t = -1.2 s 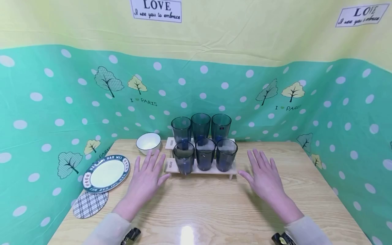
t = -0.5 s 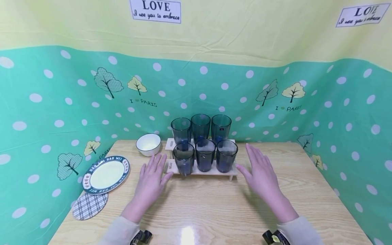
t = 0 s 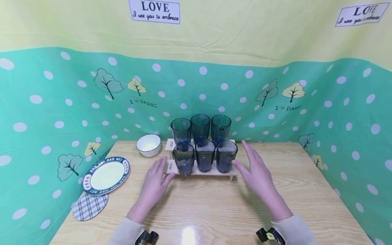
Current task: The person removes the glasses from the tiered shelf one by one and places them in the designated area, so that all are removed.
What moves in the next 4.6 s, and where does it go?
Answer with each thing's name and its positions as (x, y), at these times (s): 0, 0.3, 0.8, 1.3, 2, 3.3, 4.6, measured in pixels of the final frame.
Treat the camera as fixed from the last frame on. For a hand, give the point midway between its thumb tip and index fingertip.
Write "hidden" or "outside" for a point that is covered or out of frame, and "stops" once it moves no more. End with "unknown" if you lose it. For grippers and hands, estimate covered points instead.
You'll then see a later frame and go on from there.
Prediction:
smoky grey drinking glass: (225, 157) (225, 157) (225, 157) (226, 156) (225, 156) (227, 157) (247, 148)
right hand: (237, 150) (235, 149) (231, 148) (227, 150) (225, 150) (227, 151) (250, 141)

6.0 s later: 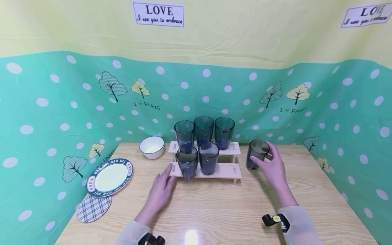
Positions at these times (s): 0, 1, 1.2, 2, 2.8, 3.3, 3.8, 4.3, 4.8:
right hand: (259, 148) (256, 151) (255, 150) (258, 148) (243, 140) (226, 143) (214, 150) (210, 153) (209, 154)

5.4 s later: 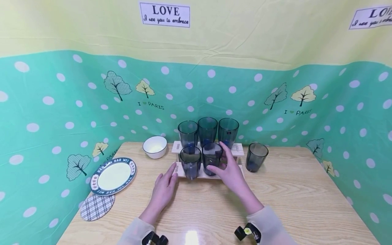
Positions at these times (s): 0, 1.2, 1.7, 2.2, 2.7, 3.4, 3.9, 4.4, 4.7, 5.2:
smoky grey drinking glass: (212, 159) (212, 159) (214, 160) (224, 160) (237, 162) (263, 163) (277, 160) (281, 157) (279, 157) (278, 159)
right hand: (212, 155) (211, 155) (214, 156) (225, 156) (238, 157) (266, 158) (282, 155) (286, 152) (284, 152) (282, 154)

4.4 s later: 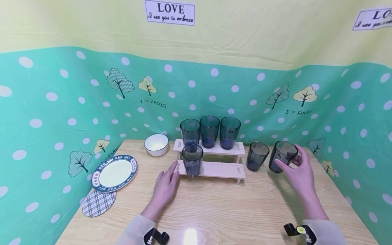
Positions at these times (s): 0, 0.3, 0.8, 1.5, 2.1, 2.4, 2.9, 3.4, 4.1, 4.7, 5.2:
right hand: (287, 151) (285, 151) (283, 154) (280, 155) (280, 155) (280, 154) (281, 148) (270, 140) (230, 140) (201, 149) (195, 153)

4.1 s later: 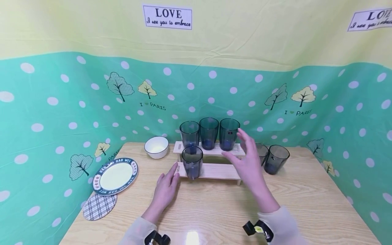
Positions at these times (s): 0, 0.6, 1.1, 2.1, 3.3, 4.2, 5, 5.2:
smoky grey drinking glass: (192, 163) (192, 163) (192, 163) (192, 162) (193, 163) (203, 165) (228, 165) (236, 164)
right hand: (229, 141) (201, 150) (195, 154) (191, 158) (191, 158) (201, 161) (227, 161) (236, 160)

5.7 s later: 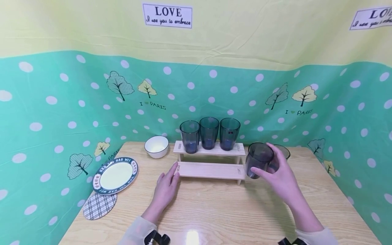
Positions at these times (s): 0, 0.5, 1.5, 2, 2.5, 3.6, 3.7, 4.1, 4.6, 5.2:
smoky grey drinking glass: (258, 161) (274, 156) (305, 154) (307, 156) (302, 160) (297, 161) stops
right hand: (259, 156) (276, 151) (310, 148) (313, 151) (308, 156) (302, 157) (302, 157) (301, 157) (301, 156) (307, 147)

